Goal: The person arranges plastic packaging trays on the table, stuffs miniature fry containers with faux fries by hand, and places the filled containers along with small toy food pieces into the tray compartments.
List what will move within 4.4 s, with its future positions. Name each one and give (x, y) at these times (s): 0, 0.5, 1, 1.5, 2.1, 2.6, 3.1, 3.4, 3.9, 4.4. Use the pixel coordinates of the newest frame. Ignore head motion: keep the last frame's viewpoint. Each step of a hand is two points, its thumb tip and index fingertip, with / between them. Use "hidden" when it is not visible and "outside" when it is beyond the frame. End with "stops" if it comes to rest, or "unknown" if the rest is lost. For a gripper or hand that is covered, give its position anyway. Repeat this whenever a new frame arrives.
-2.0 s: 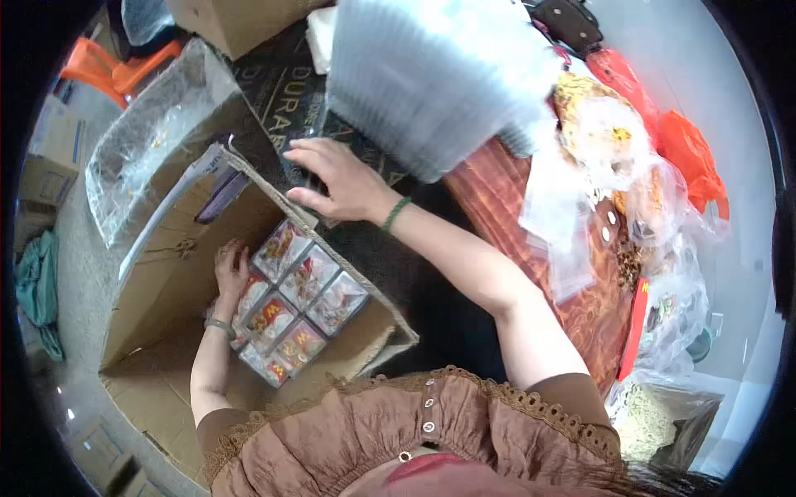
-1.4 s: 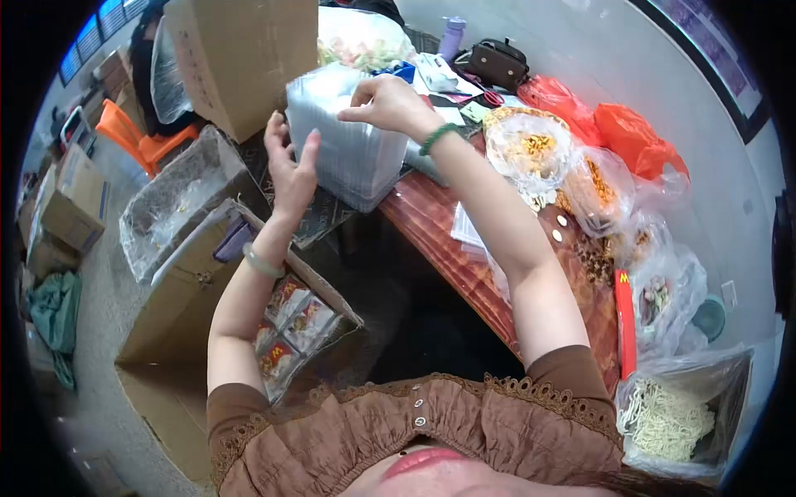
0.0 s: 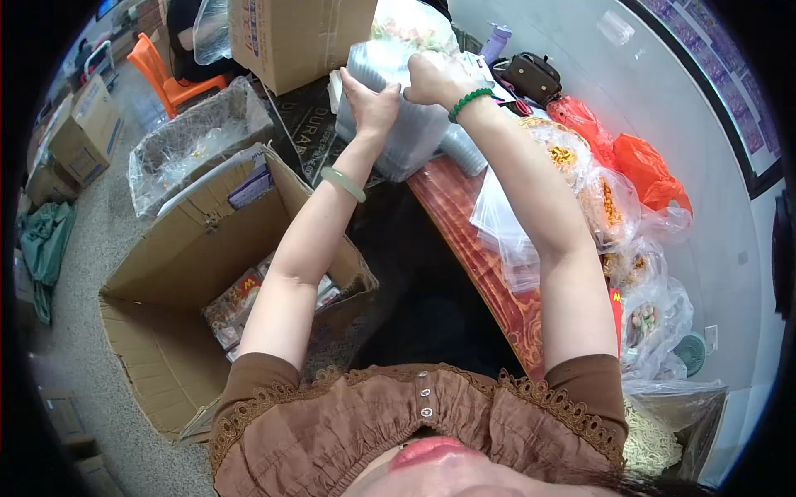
clear molded plastic tray: hidden hidden hidden hidden hidden hidden hidden (575, 307) (569, 287) (571, 291)
clear molded plastic tray: hidden hidden (400, 26) (519, 147) (517, 183) (546, 223) (561, 280) (545, 273) (534, 272) (578, 296)
pile of flat clear plastic bags: (504, 224) (504, 224) (504, 224) (515, 229) (499, 203) (504, 213) stops
left hand: (398, 83)/(341, 69) (395, 76)/(330, 69) (405, 35)/(392, 36) (519, 129)/(526, 121) (521, 164)/(525, 164) (542, 236)/(541, 216) (562, 286)/(550, 258) (553, 290)/(542, 252) (535, 274)/(537, 250) (581, 303)/(580, 291)
right hand: (414, 90)/(420, 81) (416, 85)/(415, 81) (480, 77)/(488, 67) (534, 243)/(549, 221) (496, 199)/(527, 195) (547, 259)/(549, 255) (560, 316)/(560, 312) (581, 299)/(579, 300) (554, 289)/(569, 272) (572, 328)/(570, 323)

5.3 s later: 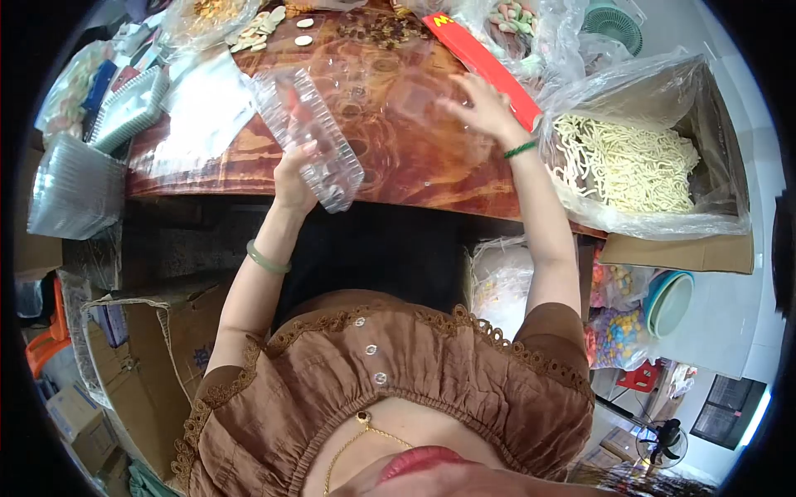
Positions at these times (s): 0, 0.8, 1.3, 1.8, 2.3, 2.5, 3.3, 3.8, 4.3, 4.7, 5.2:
clear molded plastic tray: (438, 107) (444, 99) stops
clear molded plastic tray: hidden hidden hidden hidden (330, 145) (308, 134) stops
clear molded plastic tray: hidden hidden hidden hidden hidden hidden hidden hidden hidden (445, 188) (472, 169)
clear molded plastic tray: (308, 134) (278, 130) (246, 156) (250, 153) (208, 235) (252, 210) (279, 130) (301, 114) (330, 107) (367, 231) (448, 164)
left hand: (307, 150)/(317, 105) (280, 139)/(256, 105) (265, 163)/(242, 125) (246, 157)/(250, 122) (195, 259)/(197, 186) (249, 239)/(250, 166) (260, 130)/(254, 94) (278, 132)/(316, 85) (370, 156)/(321, 84) (345, 275)/(371, 142) (467, 174)/(452, 139)
right hand: (441, 107)/(454, 75) (299, 158)/(293, 162) (271, 181)/(264, 182) (271, 181)/(267, 180) (332, 113)/(339, 122) (313, 110)/(319, 96) (327, 119)/(326, 102) (331, 163)/(327, 150) (381, 165)/(375, 157) (472, 160)/(469, 168) (488, 130)/(482, 113)

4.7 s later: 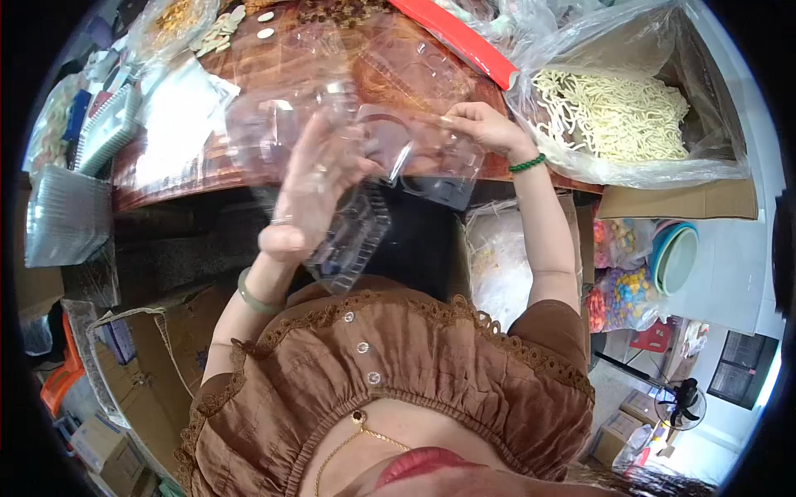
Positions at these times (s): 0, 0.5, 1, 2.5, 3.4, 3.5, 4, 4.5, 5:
clear molded plastic tray: (418, 152) (443, 128) (438, 103) hidden (425, 107) stops
clear molded plastic tray: (326, 199) (417, 126) (419, 92) hidden hidden hidden hidden hidden hidden
long sleeve of red fry cartons: (454, 34) (454, 34) (454, 34) (454, 34) (446, 23) (454, 26) (483, 18) (487, 18) outside
left hand: (303, 246)/(325, 111) (437, 133)/(420, 102) (433, 89)/(414, 71) (47, 286)/(43, 283) outside outside (431, 20)/outside (422, 21)/(459, 5) outside
right hand: (444, 121)/(443, 130) (461, 91)/(452, 74) (462, 101)/(462, 75) unknown

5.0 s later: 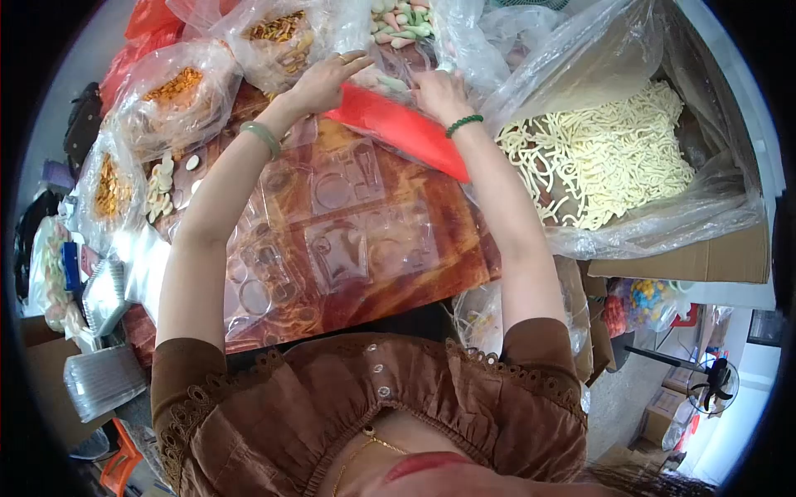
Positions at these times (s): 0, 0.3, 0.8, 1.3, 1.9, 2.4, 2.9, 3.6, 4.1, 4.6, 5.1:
left hand: (340, 86)/(373, 56) (342, 52)/(353, 48) (337, 27)/(352, 14) (345, 66)/(351, 66) (348, 65)/(358, 54) (349, 13)/(360, 6) (350, 69)/(383, 45) (414, 92)/(428, 86) (414, 97)/(428, 84) (389, 106)/(407, 89) (395, 259)/(411, 225)
right hand: (422, 90)/(422, 89) (439, 44)/(440, 42) (435, 44)/(441, 30) (413, 82)/(409, 74) (396, 63)/(386, 35) (420, 34)/(421, 25) (417, 84)/(419, 74) (458, 39)/(464, 26) (444, 78)/(440, 70) (574, 466)/outside outside

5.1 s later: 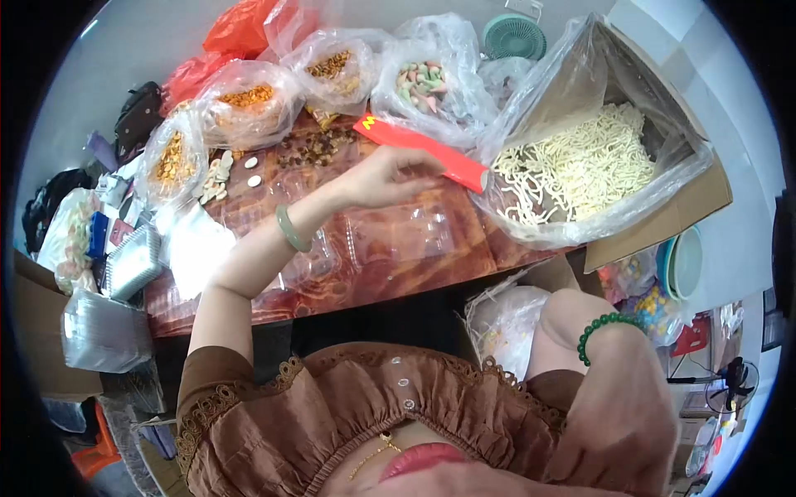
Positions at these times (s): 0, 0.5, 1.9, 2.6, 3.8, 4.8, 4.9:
small red fry carton: hidden hidden (503, 179) (506, 170) (508, 193) stops
left hand: (430, 186)/(439, 168) (450, 185)/(464, 156) (504, 176)/(502, 171) (505, 166)/(503, 164) (513, 191)/(507, 188) stops
right hand: (643, 470)/(625, 494) (481, 191)/(484, 192) (534, 208)/(543, 203) (531, 195)/(532, 188) (534, 180)/(541, 170) (540, 188)/(554, 181) (532, 187)/(546, 177)

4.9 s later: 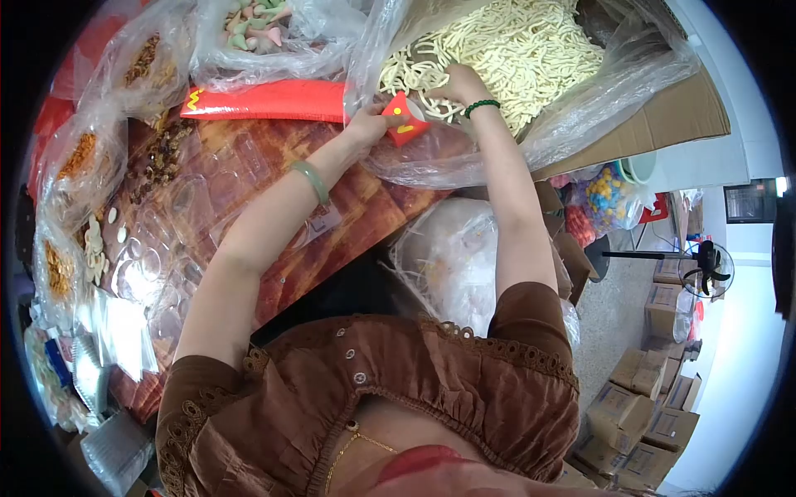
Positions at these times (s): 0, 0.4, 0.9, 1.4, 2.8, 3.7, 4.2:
small red fry carton: (403, 118) (403, 119) (412, 98) (412, 100) (406, 106) (386, 122) (303, 160)
handful of pale faux fries: (437, 89) (429, 84) (426, 74) (422, 79) (414, 89) (345, 115) (302, 136)
left hand: (406, 116)/(401, 109) (407, 116)/(400, 110) (416, 94)/(405, 90) (418, 98)/(410, 88) (410, 106)/(411, 91) (397, 125)/(398, 103) (318, 166)/(313, 139)
right hand: (431, 95)/(450, 77) (427, 85)/(433, 79) (436, 77)/(436, 67) (423, 88)/(421, 71) (423, 86)/(417, 77) (399, 102)/(402, 95) (316, 156)/(308, 142)

